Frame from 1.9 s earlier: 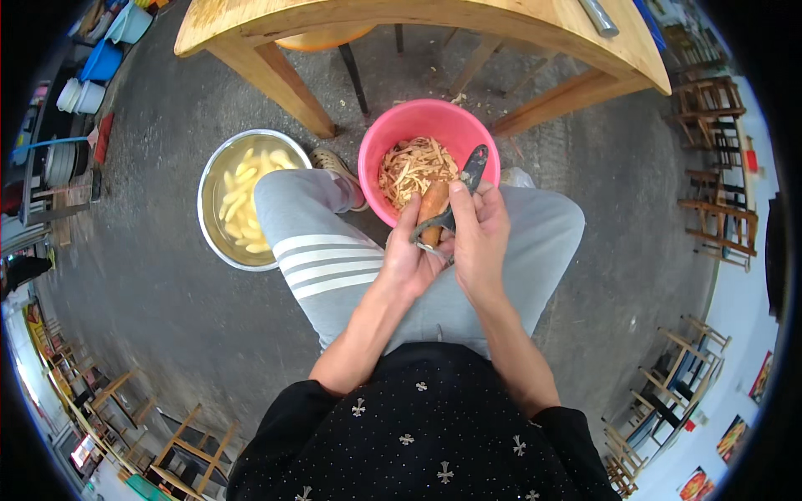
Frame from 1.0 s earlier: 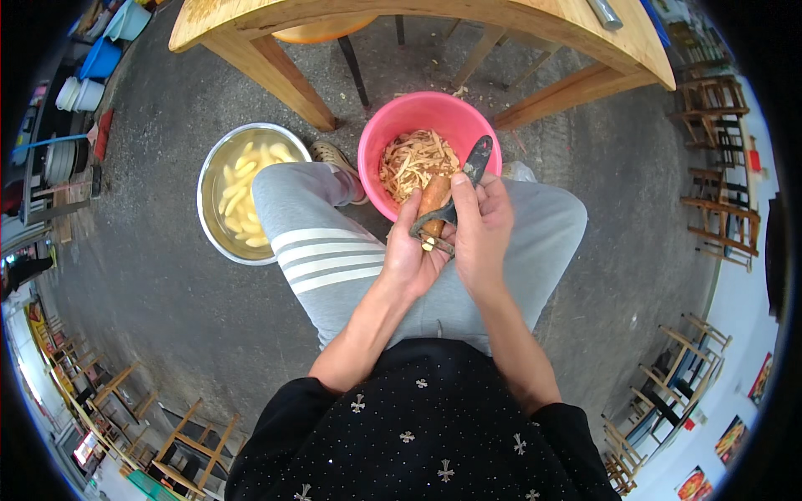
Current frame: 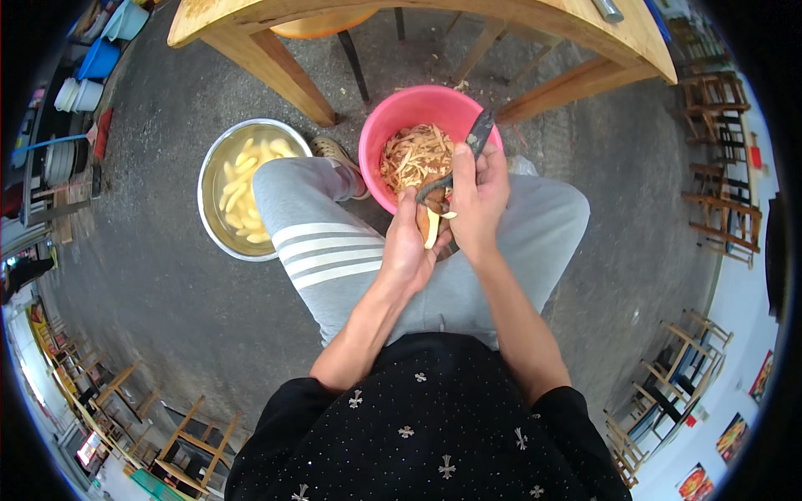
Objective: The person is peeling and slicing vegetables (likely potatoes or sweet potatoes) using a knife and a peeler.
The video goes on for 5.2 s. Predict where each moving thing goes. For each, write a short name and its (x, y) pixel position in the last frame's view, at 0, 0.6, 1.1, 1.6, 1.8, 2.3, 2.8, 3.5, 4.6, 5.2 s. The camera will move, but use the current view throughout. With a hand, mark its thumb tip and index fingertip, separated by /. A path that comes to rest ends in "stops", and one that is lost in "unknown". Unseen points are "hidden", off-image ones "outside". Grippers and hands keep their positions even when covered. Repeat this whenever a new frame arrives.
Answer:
long potato: (431, 218) (438, 211) (435, 198) (434, 206) (435, 214) (439, 218) (427, 204) (430, 204) (442, 213) (437, 201)
black Y-shaped peeler: (457, 168) (481, 123) (478, 201) (470, 198) (475, 179) (486, 130) (500, 179) (470, 196) (487, 113) (485, 214)
left hand: (412, 190)/(445, 191) (422, 181)/(454, 191) (418, 180)/(450, 177) (417, 191)/(448, 183) (417, 193)/(448, 190) (426, 191)/(455, 199) (414, 184)/(440, 181) (414, 187)/(444, 178) (429, 185)/(460, 189) (422, 183)/(450, 181)
right hand: (465, 148)/(465, 142) (477, 114)/(495, 105) (484, 186)/(482, 180) (472, 183)/(478, 173) (483, 162)/(484, 159) (493, 113)/(499, 109) (511, 156)/(506, 153) (480, 178)/(476, 176) (482, 110)/(502, 102) (489, 204)/(494, 193)

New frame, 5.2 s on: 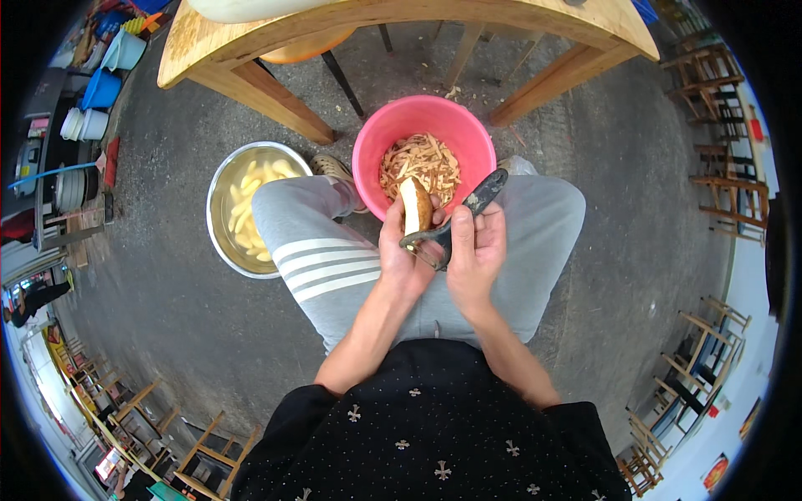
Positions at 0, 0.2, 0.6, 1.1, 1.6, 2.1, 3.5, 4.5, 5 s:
long potato: (416, 210) (417, 213) (419, 218) (428, 233) (427, 227) (424, 223) (431, 230) (430, 233) (428, 236)
black Y-shaped peeler: (459, 219) (455, 217) (452, 190) (463, 142) (485, 126) (501, 140) (465, 159) (469, 187) (469, 129)
left hand: (399, 194)/(426, 190) (401, 198)/(430, 194) (403, 201)/(430, 194) (410, 203)/(439, 208) (416, 197)/(444, 198) (412, 195)/(443, 191) (418, 201)/(448, 208) stops
right hand: (460, 209)/(467, 197) (458, 208)/(461, 198) (457, 175)/(458, 171) (468, 119)/(469, 122) (483, 111)/(500, 110) (514, 117)/(509, 117) (474, 134)/(473, 132) (471, 173)/(477, 158) (456, 136)/(469, 125)

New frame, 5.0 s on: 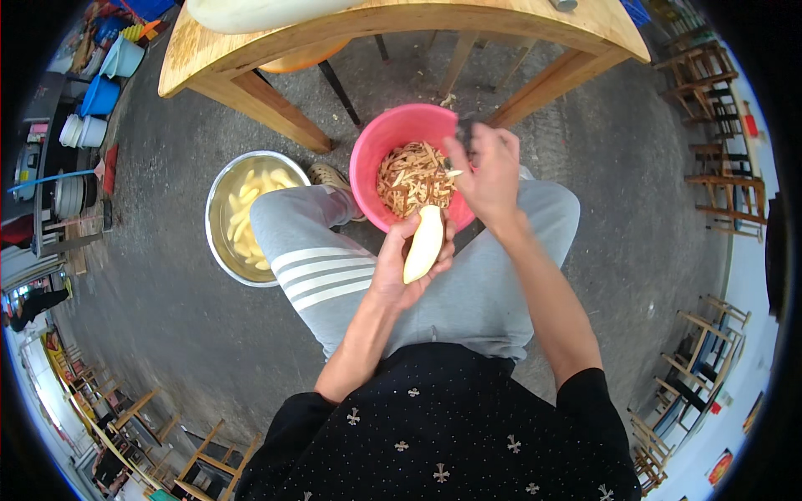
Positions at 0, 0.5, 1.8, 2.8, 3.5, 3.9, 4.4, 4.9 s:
long potato: (425, 243) (407, 222) (421, 223) (424, 232) (421, 224) (403, 225) (411, 227) (412, 238)
black Y-shaped peeler: (464, 138) (479, 208) (449, 210) (453, 185) (463, 129) (473, 178) (444, 219) (434, 201)
left hand: (415, 213)/(447, 216) (398, 200)/(423, 198) (405, 198)/(433, 198) (407, 197)/(436, 200) (408, 201)/(432, 201) (398, 201)/(418, 186) (402, 205)/(424, 194) (404, 207)/(431, 205)
right hand: (451, 145)/(464, 134) (487, 186)/(488, 182) (451, 201)/(455, 188) (463, 162)/(458, 164) (461, 127)/(481, 118) (482, 160)/(480, 158) (444, 208)/(445, 197) (434, 185)/(436, 182)

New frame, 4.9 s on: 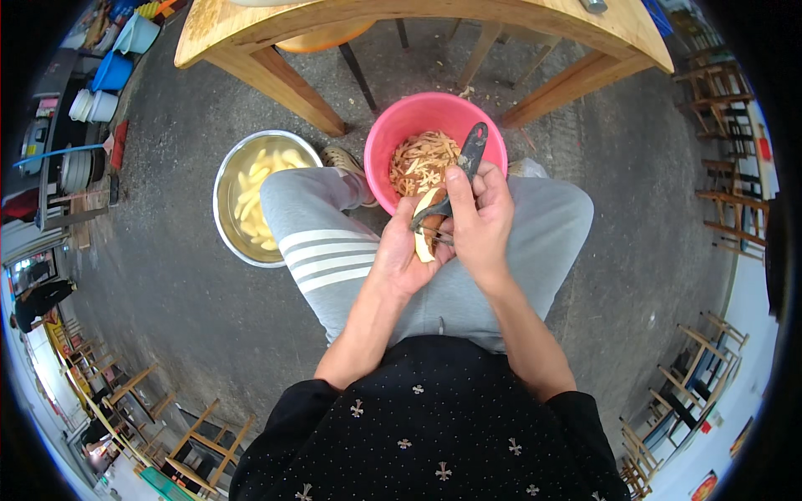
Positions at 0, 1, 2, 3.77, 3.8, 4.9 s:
black Y-shaped peeler: (454, 188) (487, 144) (453, 169) (475, 147) (480, 147) (491, 144)
right hand: (455, 172)/(457, 169) (498, 124)/(497, 127) (459, 152)/(465, 145) (484, 132)/(484, 134) (487, 130)/(490, 133) (493, 135)/(503, 130)

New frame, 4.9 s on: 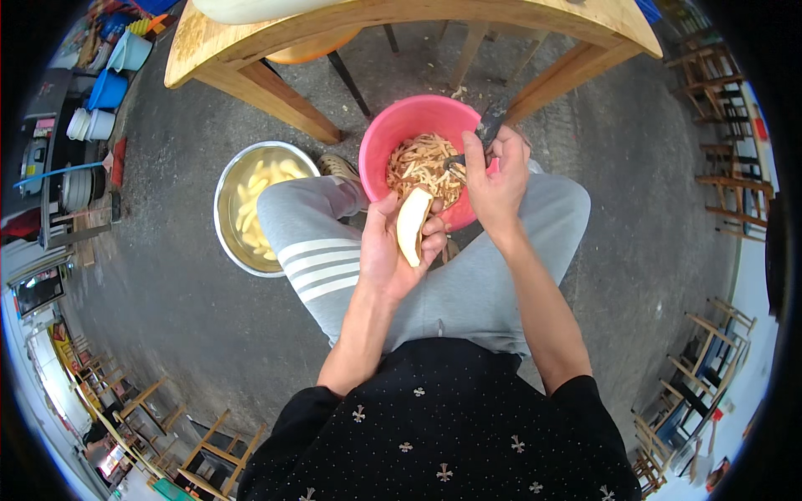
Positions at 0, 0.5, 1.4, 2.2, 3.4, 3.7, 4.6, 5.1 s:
black Y-shaped peeler: (475, 145) (443, 212) (458, 161) (442, 196) (475, 168) (464, 178) (452, 176) (461, 177)
left hand: (400, 201)/(426, 193) (406, 203)/(430, 199) (409, 204)/(429, 201) (403, 204)/(425, 202) (405, 202)/(430, 201) (402, 199)/(427, 199) (406, 201)/(429, 202) (410, 199)/(437, 205)
right hand: (476, 137)/(487, 130) (440, 209)/(446, 196) (465, 144)/(476, 136) (437, 193)/(447, 182) (491, 144)/(484, 149) (470, 164)/(472, 161) (457, 161)/(467, 147) (475, 157)/(469, 153)

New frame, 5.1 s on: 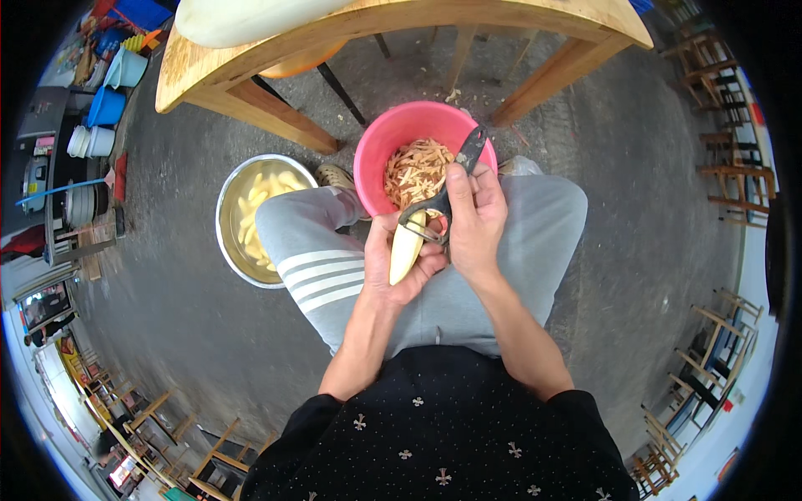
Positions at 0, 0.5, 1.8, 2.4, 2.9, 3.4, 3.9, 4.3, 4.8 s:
long potato: (406, 247) (403, 248) (406, 206) (390, 201) (391, 203) (364, 207) (270, 273) (301, 250) hidden
black Y-shaped peeler: (449, 187) (471, 177) (461, 200) (471, 192) (451, 197) (442, 196) (477, 228) (481, 237) (472, 230)
left hand: (400, 210)/(428, 215) (393, 218)/(413, 214) (382, 199)/(397, 195) (358, 198)/(386, 202) (360, 200)/(385, 201) (332, 204)/(352, 197) (258, 273)/(265, 269) (303, 251)/(295, 249) (309, 242)/(309, 243)
right hand: (462, 166)/(457, 161) (494, 148)/(480, 152) (483, 174)/(470, 179) (496, 166)/(479, 167) (478, 174)/(465, 174) (471, 166)/(465, 173) (478, 204)/(476, 209) (483, 210)/(479, 219) (466, 202)/(467, 211)

